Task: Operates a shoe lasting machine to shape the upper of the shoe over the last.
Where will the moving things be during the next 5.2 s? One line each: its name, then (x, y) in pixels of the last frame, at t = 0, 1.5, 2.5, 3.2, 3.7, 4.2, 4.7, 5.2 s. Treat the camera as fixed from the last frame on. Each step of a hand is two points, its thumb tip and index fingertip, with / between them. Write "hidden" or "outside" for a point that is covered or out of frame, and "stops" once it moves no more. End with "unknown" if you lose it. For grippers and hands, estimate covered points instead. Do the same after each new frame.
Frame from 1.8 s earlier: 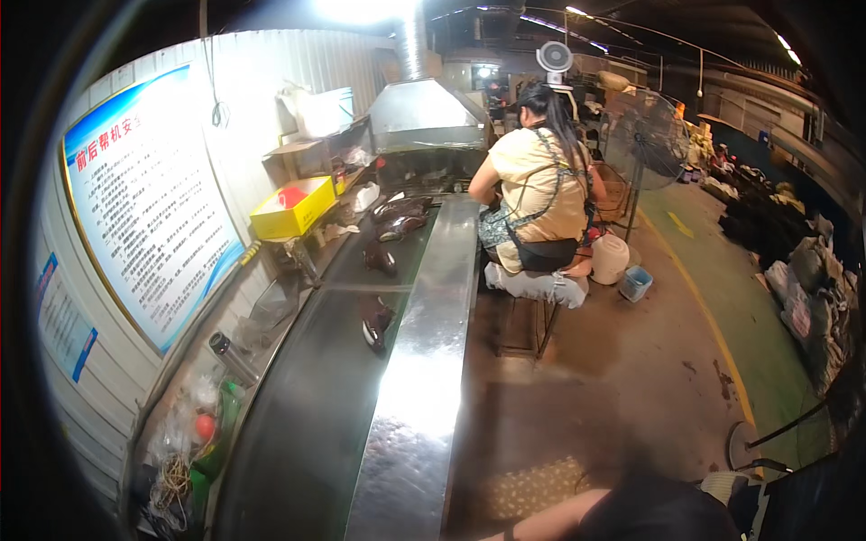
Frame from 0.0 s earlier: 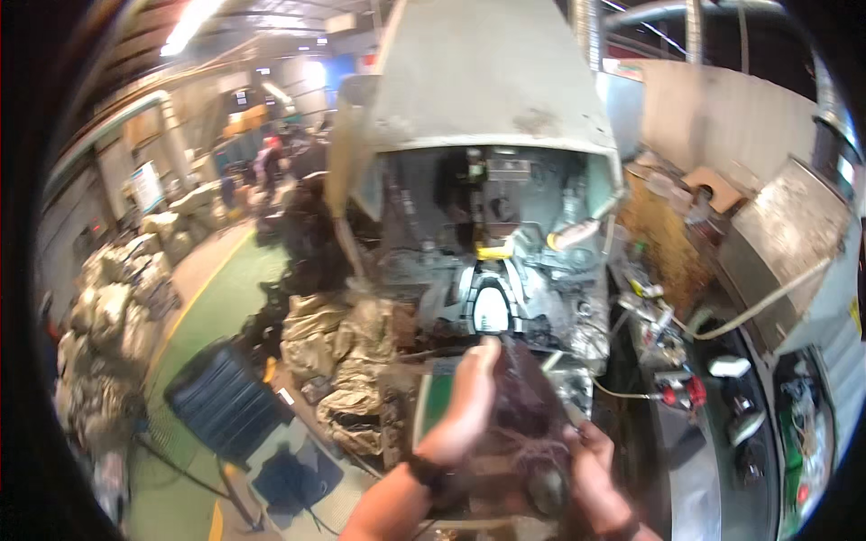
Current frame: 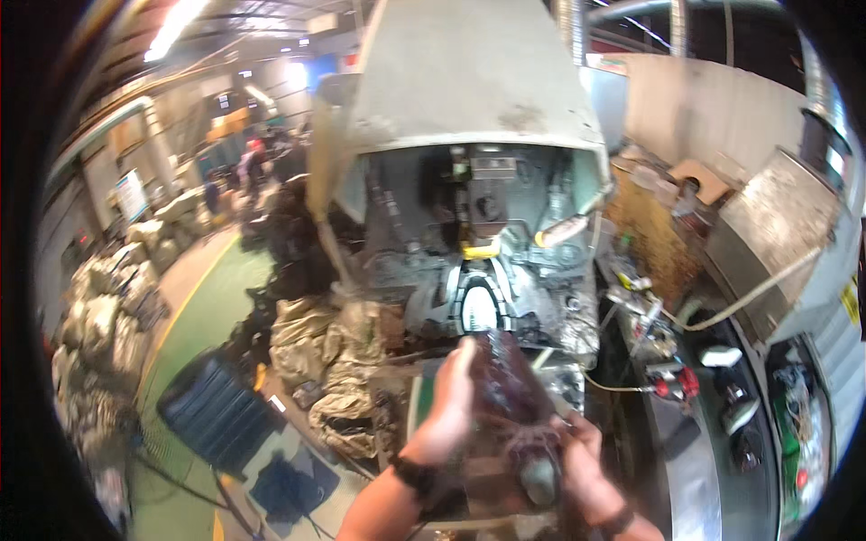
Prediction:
burgundy laced shoe on a last: (514, 419) (488, 340) (475, 340) (475, 340) (475, 340) (475, 340) hidden hidden
burgundy laced shoe on a last: hidden hidden hidden hidden (613, 473) outside hidden hidden
burgundy leather shoe upper: (747, 450) (747, 450) (747, 450) (747, 450) (747, 450) (747, 450) (759, 478) outside
left hand: (478, 346)/(498, 352) (459, 349)/(474, 349) (498, 414)/(494, 410) (398, 446)/(391, 426) (508, 386)/(522, 385) (663, 517)/(659, 511) (653, 496)/(648, 492) (701, 472)/(701, 466)
right hand: (557, 423)/(553, 414) (516, 351)/(503, 352) (523, 356)/(517, 355) (482, 439)/(484, 401) (585, 536)/(622, 476) outside (743, 493)/(736, 499) outside

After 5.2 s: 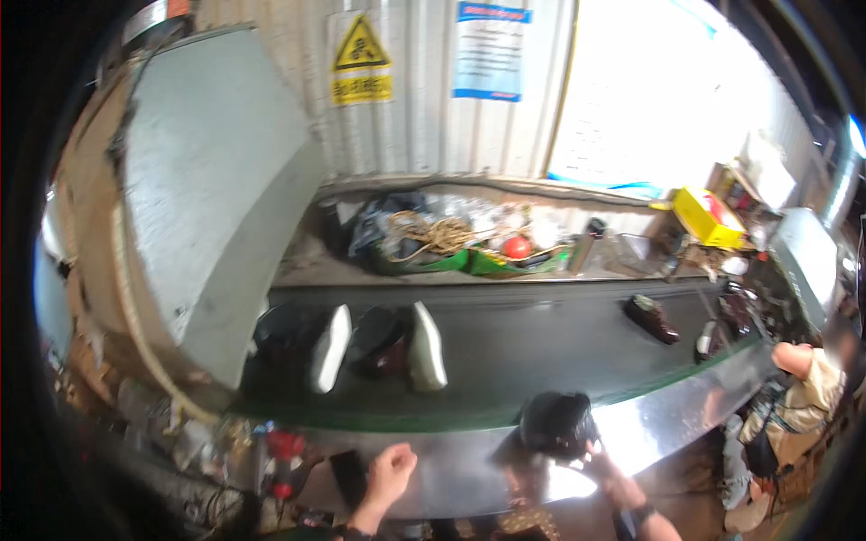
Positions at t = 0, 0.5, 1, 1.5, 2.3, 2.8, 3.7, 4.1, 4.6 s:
burgundy leather shoe upper: (558, 425) (602, 498) (589, 461) hidden hidden outside hidden hidden hidden
left hand: (416, 457)/(408, 447) (436, 390)/(421, 355) (523, 512)/(541, 500) (473, 425)/(471, 431) (487, 459)/(469, 455) outside unknown
right hand: (587, 441)/(585, 425) (622, 516)/(614, 506) (606, 468)/(597, 459) (529, 536)/(525, 521) (530, 538)/(535, 500) outside unknown

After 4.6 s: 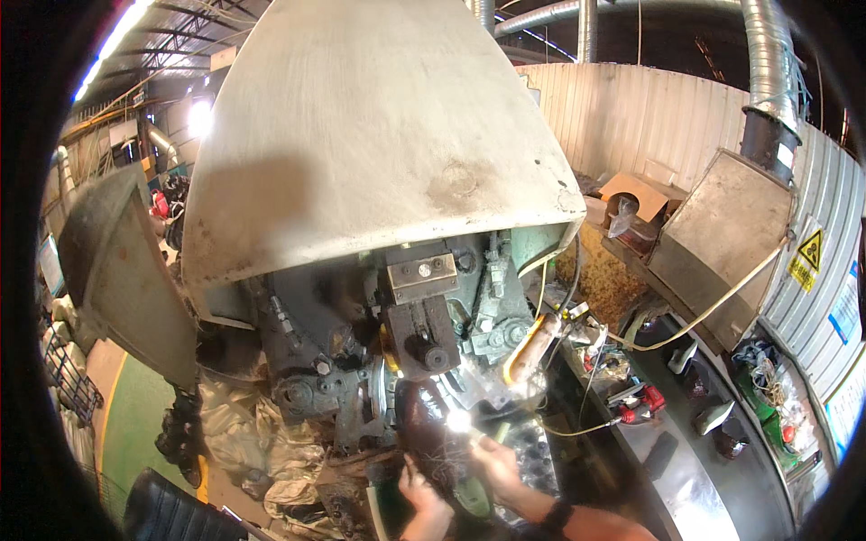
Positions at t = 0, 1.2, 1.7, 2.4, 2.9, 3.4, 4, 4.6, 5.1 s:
green shoe last with white insole: (467, 487) (466, 484) (466, 486) (466, 468) (460, 483) stops
left hand: (404, 454)/(422, 448) (404, 457)/(420, 450) (405, 459)/(423, 449) (399, 455)/(422, 446) (398, 455)/(412, 451) (401, 458)/(416, 457) outside outside outside
right hand: (473, 443)/(469, 431) (466, 441)/(462, 433) (471, 438)/(464, 436) (472, 432)/(462, 427) (463, 434)/(460, 426) (466, 443)/(460, 439) (520, 412)/(527, 396) (493, 399)/(494, 394) outside/(467, 535)

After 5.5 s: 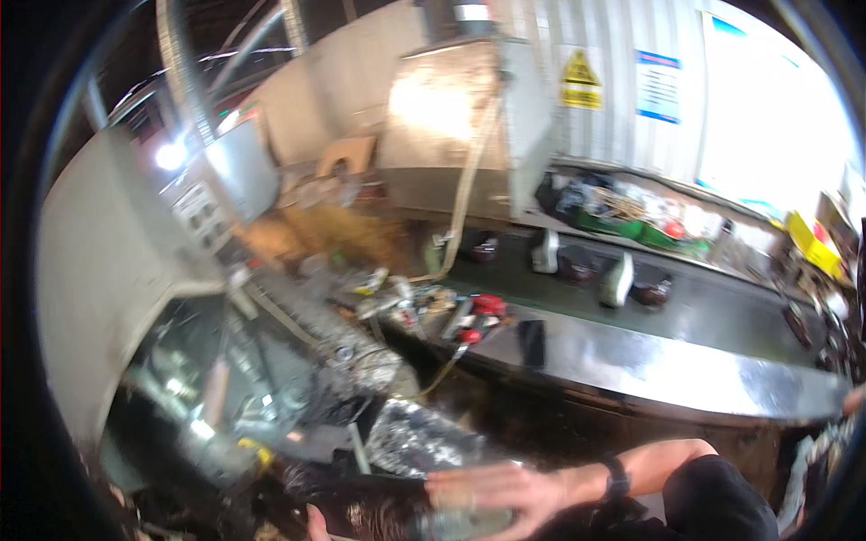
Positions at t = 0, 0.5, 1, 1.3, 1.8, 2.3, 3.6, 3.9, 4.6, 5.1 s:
burgundy laced shoe on a last: (399, 509) (711, 338) (774, 326) (774, 326) (774, 326) (774, 326) (774, 326) (774, 326) (774, 326) hidden
burgundy leather shoe upper: (652, 288) (652, 288) (652, 288) (672, 305) (685, 408) (690, 399) (646, 373) (634, 375) (613, 370) (445, 463)
green shoe last with white insole: (617, 280) (617, 280) (617, 280) (617, 280) (617, 280) (628, 284) hidden hidden hidden (519, 494)
left hand: (310, 510)/(329, 489) (540, 431)/(536, 428) (553, 420)/(548, 417) (566, 387)/(562, 384) (639, 317)/(626, 295) (615, 308)/(612, 286) (635, 336)/(630, 337) (618, 346)/(610, 348) (601, 334)/(586, 338) (386, 427)/(375, 435)
right hand: (481, 539)/(442, 495) (735, 339)/(723, 345) (669, 306)/(679, 313) (694, 308)/(697, 309) (707, 432)/(709, 434) (707, 420)/(715, 419) (639, 410)/(675, 386) (642, 419)/(666, 394) (651, 378)/(647, 358) (482, 446)/(473, 431)

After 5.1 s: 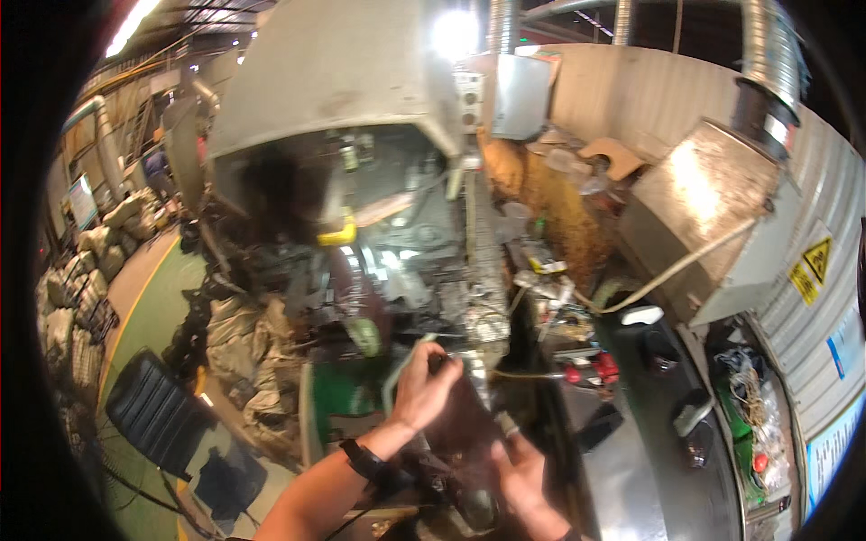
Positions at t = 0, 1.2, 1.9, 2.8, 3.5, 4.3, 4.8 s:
burgundy leather shoe upper: (355, 291) hidden hidden hidden (285, 420) outside hidden
green shoe last with white insole: (361, 331) hidden hidden hidden (253, 403) outside hidden
burgundy leather shoe upper: (460, 426) (326, 296) (342, 304) (345, 311) (345, 311) (345, 311) hidden
green shoe last with white insole: (476, 498) (337, 339) (354, 347) (356, 357) (356, 357) (356, 357) hidden
left hand: (459, 360)/(445, 357) (330, 343)/(342, 349) (337, 339)/(345, 351) (333, 463)/(333, 459) (229, 373)/(264, 362) outside outside/(537, 527)
right hand: (495, 444)/(502, 430) (378, 335)/(403, 329) (386, 333)/(403, 328) (436, 353)/(439, 351) (360, 399)/(370, 364) outside (693, 522)/outside

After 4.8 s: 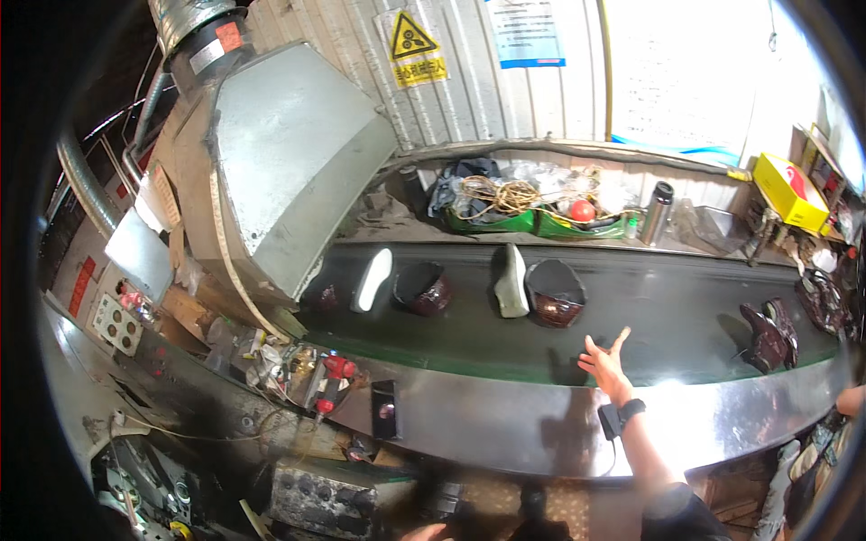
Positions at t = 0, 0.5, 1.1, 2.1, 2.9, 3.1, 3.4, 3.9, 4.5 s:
burgundy leather shoe upper: (555, 292) (588, 320) (600, 455) (550, 437) (546, 435) (538, 427) (534, 427) (531, 452) (398, 504)
green shoe last with white insole: (510, 281) (510, 281) (527, 277) hidden hidden hidden hidden hidden outside
left hand: outside/(445, 527) (452, 432)/(452, 421) (527, 317)/(511, 284) (529, 379)/(547, 397) (529, 382)/(533, 396) (529, 383)/(529, 386) (523, 370)/(518, 371) (541, 415)/(517, 407) (326, 466)/(322, 465)
right hand: (591, 339)/(628, 333) (612, 331)/(635, 322) (611, 499)/(635, 489) (570, 497)/(580, 470) (543, 495)/(577, 466) (531, 495)/(543, 469) (528, 485)/(557, 455) (543, 512)/(560, 473) (397, 503)/(392, 470)

